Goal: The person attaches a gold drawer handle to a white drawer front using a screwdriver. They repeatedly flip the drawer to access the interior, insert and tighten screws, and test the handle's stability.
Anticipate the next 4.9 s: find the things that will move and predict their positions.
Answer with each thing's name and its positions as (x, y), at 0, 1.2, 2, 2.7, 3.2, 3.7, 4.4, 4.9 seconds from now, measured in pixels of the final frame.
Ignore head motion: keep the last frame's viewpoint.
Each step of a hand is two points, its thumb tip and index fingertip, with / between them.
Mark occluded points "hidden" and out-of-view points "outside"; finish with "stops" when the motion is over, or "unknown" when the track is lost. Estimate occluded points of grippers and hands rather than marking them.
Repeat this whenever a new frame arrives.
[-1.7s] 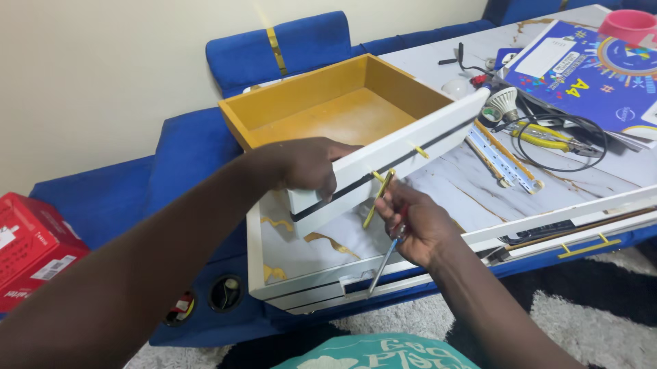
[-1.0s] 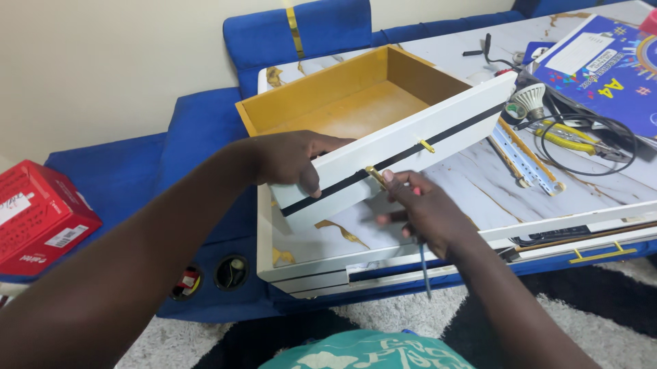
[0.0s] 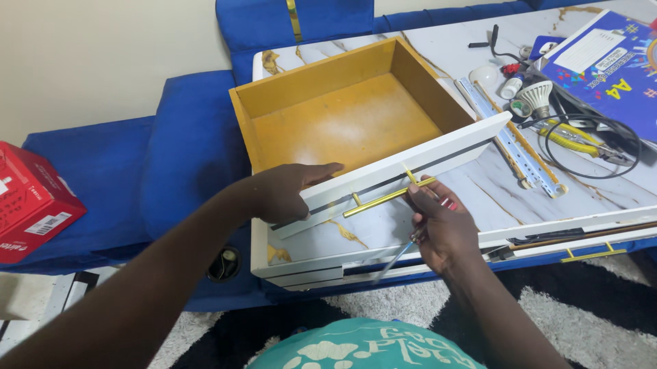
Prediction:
yellow wooden drawer with white front: (354, 128) (349, 129) (349, 129) (342, 135) (342, 135) (349, 135) (339, 81) (331, 69)
gold bar drawer handle: (389, 197) (382, 200) (328, 220) (322, 226) (322, 227) (329, 220) (280, 217) hidden
red-handled screwdriver: (414, 239) (412, 253) (392, 207) (484, 145) (456, 154) hidden hidden hidden
left hand: (298, 216)/(336, 168) (337, 200)/(352, 202) (351, 215)/(362, 207) (344, 208)/(333, 212) (345, 209)/(340, 210) (313, 182)/(326, 197) (317, 186)/(309, 183) (318, 173)/(305, 166)
right hand: (414, 186)/(418, 180) (416, 192)/(412, 190) (363, 223)/(345, 192) (386, 180)/(381, 165) (374, 165)/(380, 150) (339, 83)/(329, 54) outside outside

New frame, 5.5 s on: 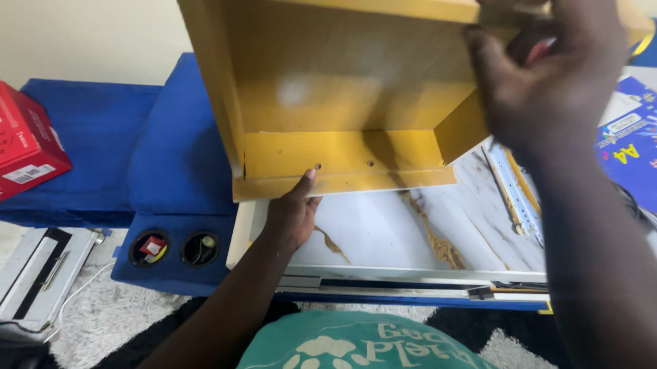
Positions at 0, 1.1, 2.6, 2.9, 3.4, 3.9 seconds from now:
yellow wooden drawer with white front: (354, 82) (388, 68) (388, 62) stops
red-handled screwdriver: hidden (347, 131) (338, 137) (336, 145) (333, 145) (327, 141)
right hand: (490, 42)/(514, 23) (331, 125)/(353, 105) (328, 111)/(355, 139) (338, 147)/(354, 139) (314, 133)/(351, 150) (324, 147)/(320, 142)

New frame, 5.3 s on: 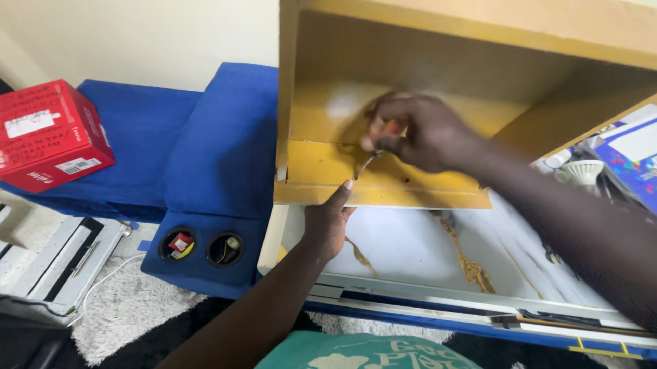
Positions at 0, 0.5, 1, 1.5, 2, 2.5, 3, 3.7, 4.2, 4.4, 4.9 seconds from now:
yellow wooden drawer with white front: (431, 80) (434, 83) (425, 88) (433, 87) (432, 91) (425, 91) (414, 91) (414, 101) (404, 98) (402, 112) (401, 145)
red-handled screwdriver: (379, 147) (369, 162) (358, 170) (365, 170) (380, 159) (366, 163) hidden hidden hidden hidden hidden
left hand: (349, 184)/(340, 169) (350, 185)/(339, 172) (351, 186)/(340, 170) (350, 186)/(337, 173) (351, 184)/(338, 171) (347, 186)/(337, 174) (342, 186)/(337, 176) (348, 187)/(340, 172) (358, 198)/(359, 193) (357, 204)/(344, 201) (360, 203)/(349, 200)
right hand: (369, 138)/(376, 135) (393, 100)/(392, 114) (347, 131)/(357, 146) (398, 109)/(384, 142) (390, 114)/(384, 135) (378, 106)/(377, 125) (359, 137)/(351, 164) (517, 69)/(581, 26) (481, 21)/(484, 22) (448, 32)/(449, 29) (424, 78)/(431, 72)

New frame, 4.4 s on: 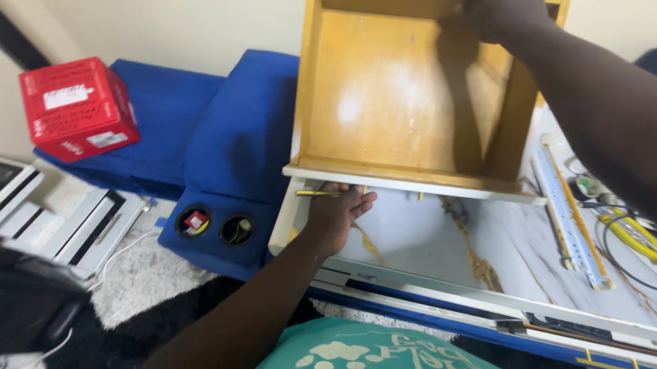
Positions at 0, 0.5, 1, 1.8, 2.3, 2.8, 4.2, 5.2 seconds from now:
yellow wooden drawer with white front: (416, 97) (413, 133) (414, 144) (414, 144) (414, 144) (414, 144) (425, 148) (426, 145)
gold bar drawer handle: (328, 193) (332, 188) (392, 195) (388, 219) (399, 216) (401, 202) (415, 210) (414, 213)
red-handled screwdriver: hidden hidden hidden (414, 245) (452, 251) (423, 267) (368, 232) (358, 245)
left hand: (363, 189)/(351, 186) (365, 188)/(355, 184) (363, 207)/(373, 191) (370, 193)/(375, 197) (365, 189)/(373, 193) (361, 186)/(375, 193) (365, 192)/(378, 183) (422, 224)/(427, 183)
right hand: (474, 18)/(475, 15) (446, 68)/(454, 62) (462, 62)/(462, 45) (393, 242)/(397, 222) (422, 236)/(430, 229) (401, 216)/(410, 201) (378, 200)/(368, 207) (382, 202)/(365, 200)

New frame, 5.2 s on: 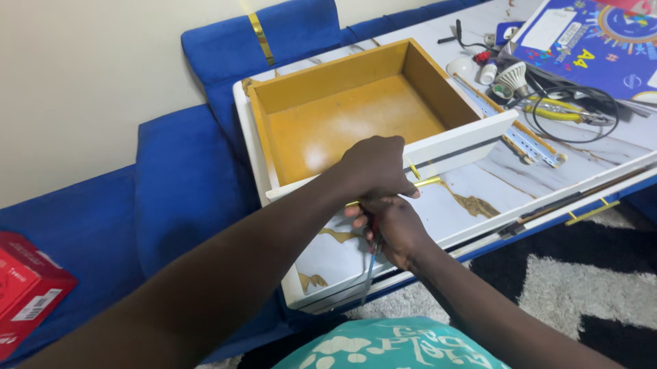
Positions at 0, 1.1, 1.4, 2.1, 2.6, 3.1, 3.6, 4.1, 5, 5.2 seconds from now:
yellow wooden drawer with white front: (370, 128) (368, 122) (356, 119) (363, 117) (367, 123) (362, 122) (362, 102) (371, 90) (384, 93) (387, 93)
gold bar drawer handle: (400, 192) (424, 175) (426, 170) (382, 182) (383, 183) (380, 184) (384, 194) hidden hidden hidden
red-handled screwdriver: (374, 249) (414, 211) (524, 125) (499, 102) (506, 113) (505, 116) (514, 148) (481, 139) (433, 124) (432, 131)
left hand: (414, 197)/(393, 160) (410, 181)/(398, 160) (418, 180)/(397, 148) (376, 192)/(382, 190) (360, 190)/(367, 191) (373, 167)/(389, 172) (386, 159)/(389, 156) (376, 184)/(372, 170) (380, 190)/(369, 161) (380, 191)/(368, 161)
right hand: (368, 199)/(353, 207) (402, 223)/(392, 220) (435, 183)/(411, 122) (431, 175)/(415, 133) (433, 179)/(422, 134) (430, 178)/(414, 131) (434, 183)/(425, 155) (449, 135)/(435, 122) (429, 94)/(434, 83) (421, 103)/(424, 92)

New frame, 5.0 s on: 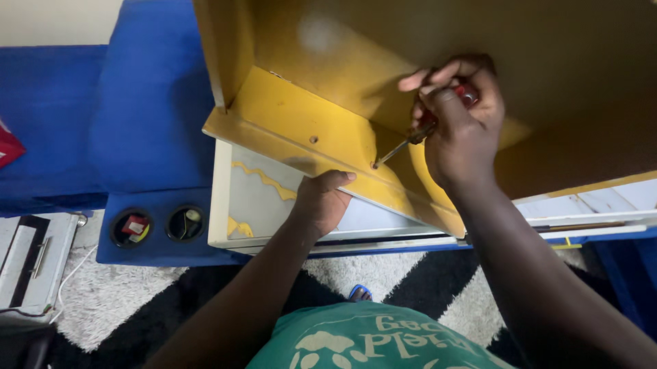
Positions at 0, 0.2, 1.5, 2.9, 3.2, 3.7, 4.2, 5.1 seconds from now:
yellow wooden drawer with white front: (395, 72) (399, 73) (423, 63) (416, 64) (422, 64) (423, 63) (429, 71) (404, 62)
red-handled screwdriver: (426, 127) (420, 135) (406, 140) (415, 135) (415, 133) (420, 100) (400, 196) (367, 103)
left hand: (347, 178)/(349, 142) (347, 178)/(348, 142) (350, 174)/(346, 138) (348, 178)/(346, 146) (350, 180)/(348, 144) (352, 182)/(351, 147) (348, 175)/(361, 163) (299, 148)/(291, 140)
right hand: (436, 90)/(445, 78) (421, 98)/(429, 85) (394, 135)/(436, 132) (418, 151)/(398, 126) (405, 142)/(421, 120) (428, 78)/(451, 84) (415, 156)/(418, 152) (369, 102)/(393, 61)

